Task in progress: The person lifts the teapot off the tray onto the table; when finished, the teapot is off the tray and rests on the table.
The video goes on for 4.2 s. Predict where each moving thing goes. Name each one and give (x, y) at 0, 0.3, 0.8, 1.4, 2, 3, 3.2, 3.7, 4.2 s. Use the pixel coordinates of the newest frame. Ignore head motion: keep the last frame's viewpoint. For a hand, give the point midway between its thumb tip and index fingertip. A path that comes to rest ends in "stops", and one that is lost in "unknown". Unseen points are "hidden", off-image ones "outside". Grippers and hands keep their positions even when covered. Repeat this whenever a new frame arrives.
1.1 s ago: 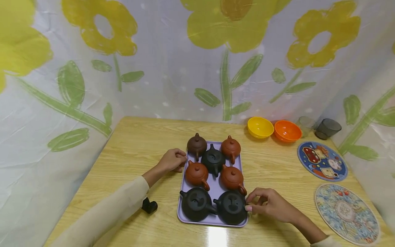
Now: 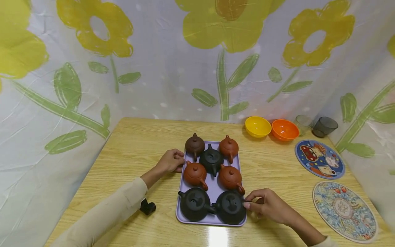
black clay teapot: (231, 207) (233, 206) (234, 206) (241, 195) (245, 180) (254, 161) (255, 159) (255, 155) (254, 151)
right hand: (239, 203) (241, 202) (243, 200) (250, 188) (256, 175) (263, 158) (263, 157) (261, 153) (259, 150)

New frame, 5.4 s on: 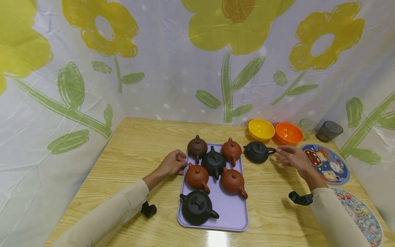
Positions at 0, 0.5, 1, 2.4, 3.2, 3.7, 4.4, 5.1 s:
red clay teapot: (233, 181) (233, 181) (233, 181) (232, 182) (235, 183) (240, 184) (249, 180) (259, 172)
right hand: (270, 148) (266, 159) (245, 181) (237, 188) (242, 186) (249, 185) (257, 181) (267, 173)

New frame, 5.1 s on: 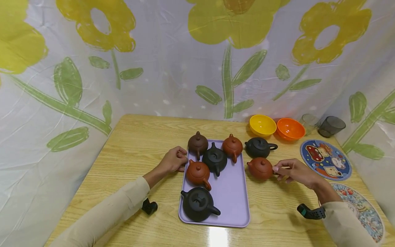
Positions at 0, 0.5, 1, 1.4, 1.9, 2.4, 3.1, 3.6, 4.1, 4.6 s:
right hand: (268, 170) (267, 168) (267, 168) (269, 164) (271, 161) (241, 180) (210, 208) (206, 211) (208, 211) (212, 210)

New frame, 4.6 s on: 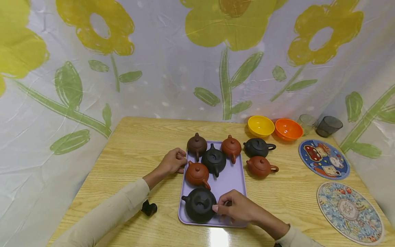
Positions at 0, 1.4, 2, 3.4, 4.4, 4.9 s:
black clay teapot: (201, 205) (236, 207) (252, 202) (263, 193) stops
right hand: (211, 210) (250, 206) (266, 201) (275, 193) (263, 173) (235, 177)

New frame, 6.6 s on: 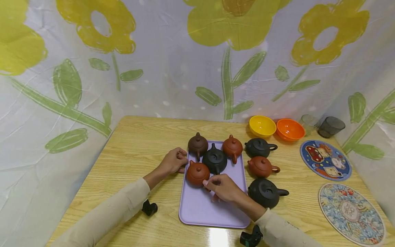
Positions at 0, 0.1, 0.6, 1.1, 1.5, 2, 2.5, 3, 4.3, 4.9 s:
red clay teapot: (198, 174) (198, 174) (198, 178) (202, 181) (210, 187) (222, 198) (238, 210) (252, 218) (268, 223) (268, 224)
right hand: (199, 184) (200, 185) (201, 187) (208, 190) (219, 195) (235, 205) (251, 212) (266, 220) (282, 222) (281, 215)

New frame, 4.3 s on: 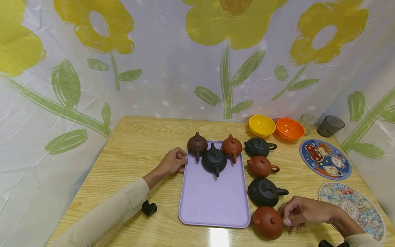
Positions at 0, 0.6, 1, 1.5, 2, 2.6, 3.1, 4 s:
right hand: (282, 222) (281, 215) (279, 188) (247, 168) (219, 166) (213, 172) (215, 171) (220, 169)

